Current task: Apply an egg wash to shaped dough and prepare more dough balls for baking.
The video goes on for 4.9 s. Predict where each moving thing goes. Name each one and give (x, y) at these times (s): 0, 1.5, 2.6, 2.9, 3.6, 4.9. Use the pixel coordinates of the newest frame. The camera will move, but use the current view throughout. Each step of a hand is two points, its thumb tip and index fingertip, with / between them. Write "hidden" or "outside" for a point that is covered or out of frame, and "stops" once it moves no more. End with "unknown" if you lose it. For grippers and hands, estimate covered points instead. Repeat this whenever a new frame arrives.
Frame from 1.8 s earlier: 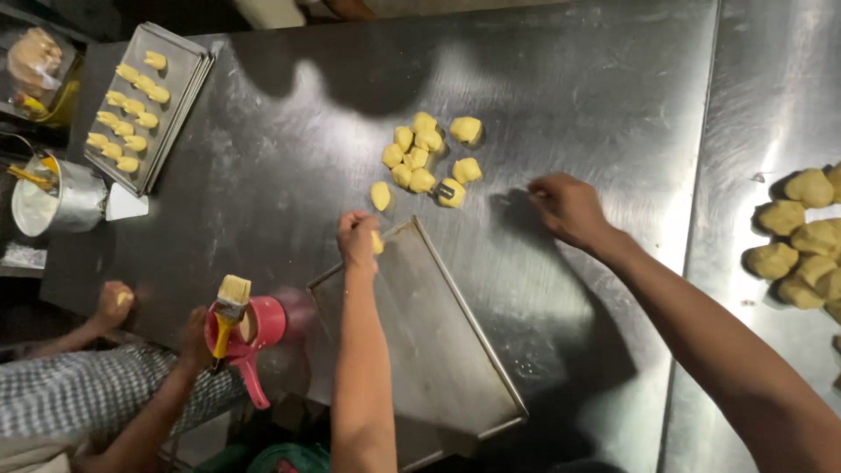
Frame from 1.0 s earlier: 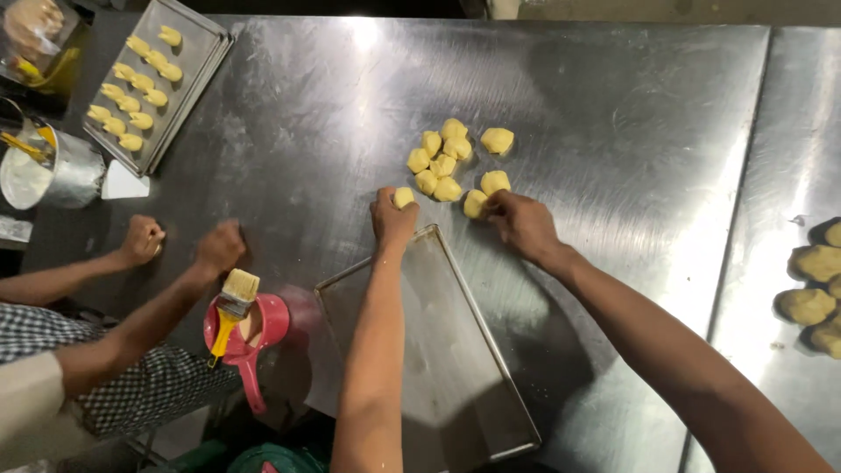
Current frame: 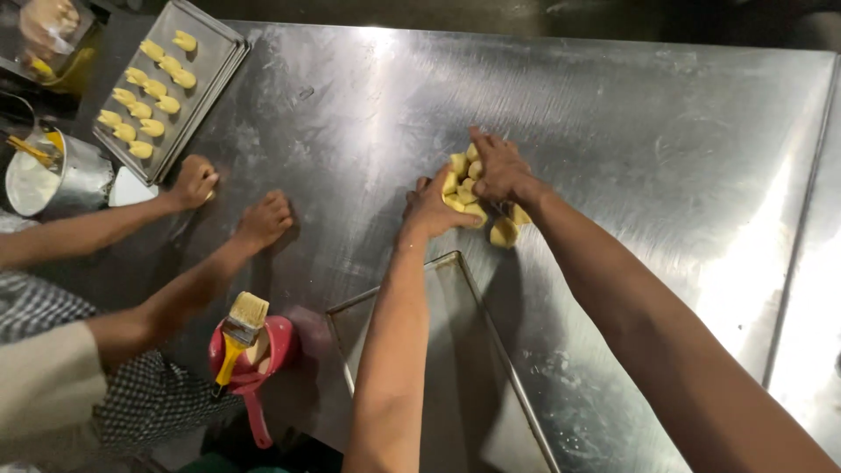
shallow metal baking tray: (447, 374) (447, 374) (447, 374) (400, 331) (502, 432) outside
bunch of yellow dough pieces: (467, 184) (805, 280) stops
yellow dough ball: hidden (621, 426) outside outside outside hidden
left hand: (476, 222)/(446, 162) (572, 292)/(564, 273) (501, 448)/(491, 428) (377, 392)/(383, 383) outside/(489, 470) outside
right hand: (478, 185)/(476, 132) outside/(665, 442) outside unknown

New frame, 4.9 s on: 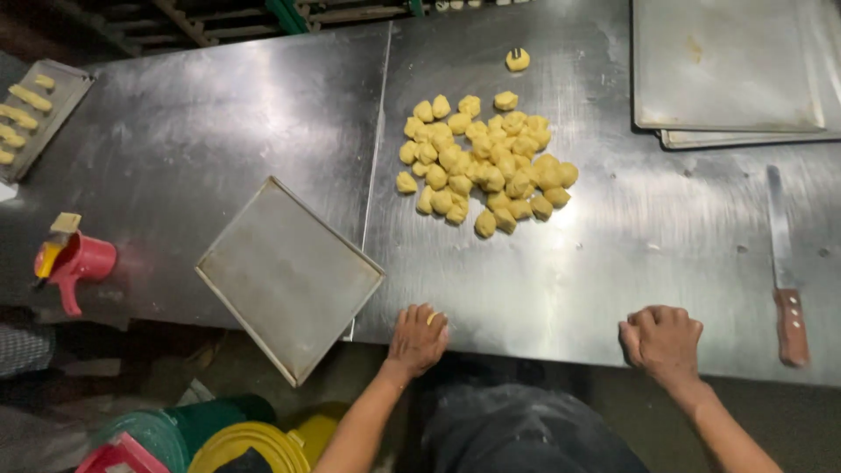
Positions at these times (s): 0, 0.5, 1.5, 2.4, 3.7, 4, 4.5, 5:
yellow dough ball: (431, 319) (459, 326) (527, 342) hidden hidden hidden hidden hidden
left hand: (447, 329)/(445, 316) (513, 282)/(514, 272) (547, 337)/(533, 338) (486, 341)/(476, 332) (514, 264)/(508, 262) (524, 269)/(523, 257) (468, 305)/(465, 298) (506, 262)/(507, 247)
right hand: (619, 328)/(629, 320) (540, 288)/(546, 283) (542, 356)/(541, 336) (636, 353)/(644, 344) (574, 258)/(586, 256) (562, 258)/(566, 249) (634, 320)/(640, 319) (579, 248)/(584, 240)

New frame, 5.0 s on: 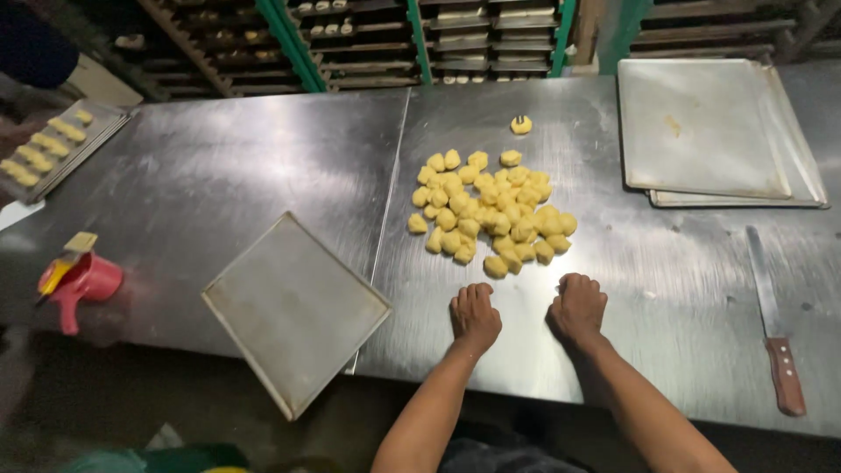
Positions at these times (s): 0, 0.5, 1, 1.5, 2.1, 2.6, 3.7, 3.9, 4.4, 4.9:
left hand: (489, 308)/(489, 293) (433, 347)/(429, 339) (486, 314)/(486, 301) (456, 359)/(451, 351) (493, 325)/(494, 313) (472, 312)/(469, 304) (494, 302)/(494, 291) (503, 336)/(506, 323) (504, 334)/(501, 313) (494, 362)/(494, 334)
right hand: (559, 295)/(564, 286) (622, 365)/(631, 364) (528, 294)/(533, 288) (625, 359)/(633, 360) (539, 305)/(541, 298) (608, 315)/(616, 311) (586, 304)/(591, 295) (572, 319)/(573, 310) (566, 335)/(577, 313) (580, 361)/(590, 336)

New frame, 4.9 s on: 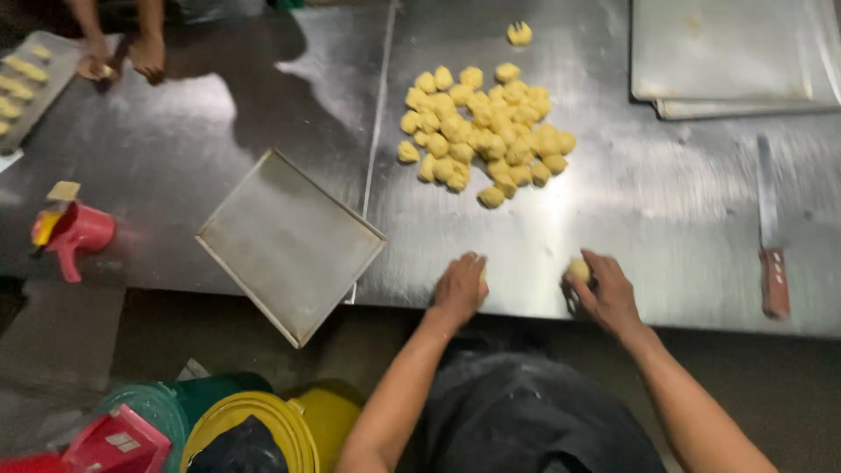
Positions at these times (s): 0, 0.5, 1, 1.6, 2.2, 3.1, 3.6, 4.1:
long knife with wooden handle: (769, 230) (769, 230) (659, 244) (645, 243) (633, 259) (608, 240) (536, 299) (530, 240)
yellow dough ball: (481, 275) (487, 271) (508, 267) stops
left hand: (484, 285)/(483, 259) (501, 287)/(488, 256) (575, 298)/(570, 275) (539, 313)/(537, 305) (542, 321)/(538, 312) (552, 295)/(544, 294) (469, 369)/(471, 356) (494, 302)/(491, 299)
right hand: (570, 280)/(581, 254) (699, 280)/(731, 269) (594, 319)/(577, 318) (564, 292)/(583, 275) (571, 292)/(587, 281) (562, 286)/(575, 275) (562, 283)/(575, 272) (507, 287)/(519, 272)

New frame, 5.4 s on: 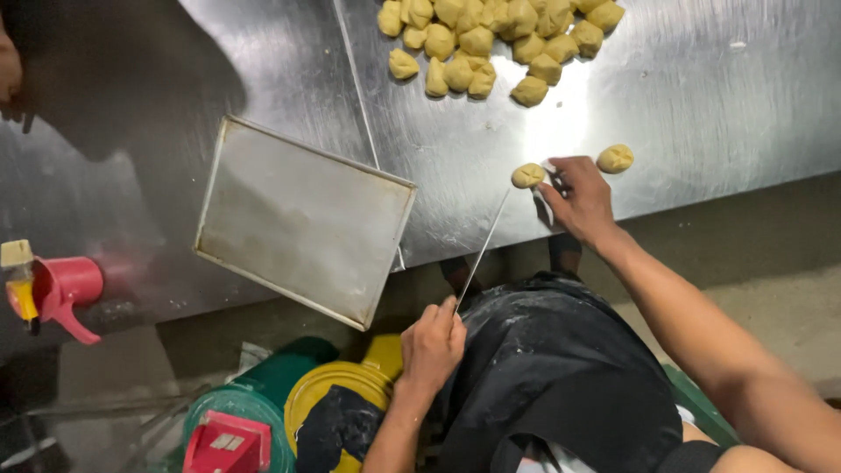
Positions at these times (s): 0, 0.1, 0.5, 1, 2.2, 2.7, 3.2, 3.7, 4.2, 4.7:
shallow metal baking tray: (305, 221) (305, 221) (305, 221) (305, 221) (305, 221) (305, 221) (305, 221) (277, 197) (295, 174) (295, 174)
long knife with wooden handle: (473, 269) (469, 250) (653, 145) (796, 93) hidden hidden hidden (805, 65) stops
yellow dough ball: (528, 175) (545, 175) (545, 175) (554, 173) (236, 220) (214, 196) (194, 188) stops
yellow dough ball: (614, 159) (614, 159) (614, 159) (614, 159) (256, 160) (221, 159) (207, 145) stops
yellow dough ball: (528, 91) (528, 91) (528, 91) (528, 91) (528, 91) (528, 91) (528, 91) (525, 79) (620, 145) hidden
yellow dough ball: hidden hidden hidden hidden hidden hidden hidden (479, 71) (505, 66) hidden
left hand: (460, 312)/(458, 294) (460, 295)/(449, 265) (576, 252)/(574, 194) (571, 187)/(545, 165) (263, 212)/(235, 215) (243, 190)/(225, 190) (320, 280)/(321, 288) (324, 291)/(314, 296) (545, 74)/(526, 50) (521, 130)/(521, 109)
right hand: (539, 187)/(548, 171) (548, 195)/(558, 175) (604, 189)/(588, 186) (783, 133)/(816, 113) (271, 166)/(250, 144) (237, 164)/(219, 148) (345, 159)/(340, 141) (539, 105)/(537, 81) (618, 142)/(613, 137) (681, 143)/(689, 143)

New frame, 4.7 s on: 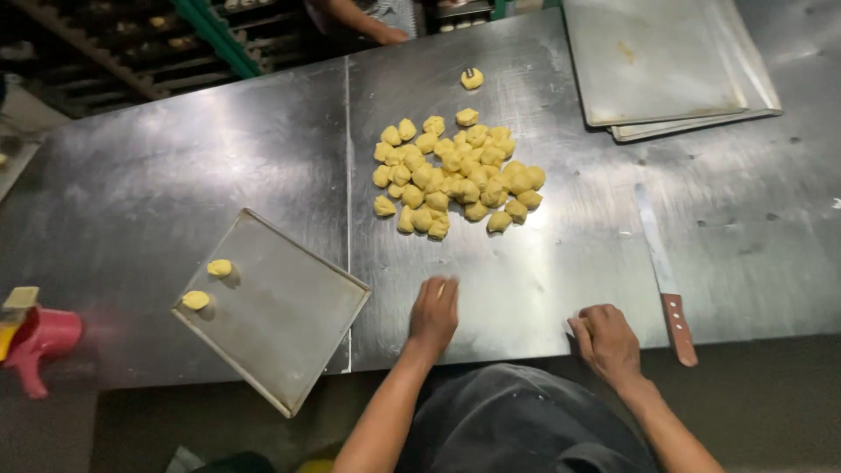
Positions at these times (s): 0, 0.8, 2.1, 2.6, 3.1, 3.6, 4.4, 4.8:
left hand: (456, 295)/(456, 280) (446, 269)/(444, 262) (428, 338)/(420, 335) (462, 257)/(460, 251) (423, 330)/(415, 329) (493, 249)/(491, 242) (452, 327)/(448, 322) (453, 325)/(449, 317)
right hand: (576, 322)/(583, 322) (502, 275)/(504, 267) (572, 319)/(579, 312) (497, 251)/(503, 246) (573, 308)/(580, 304) (522, 250)/(525, 246) (592, 314)/(596, 306) (589, 309)/(593, 302)

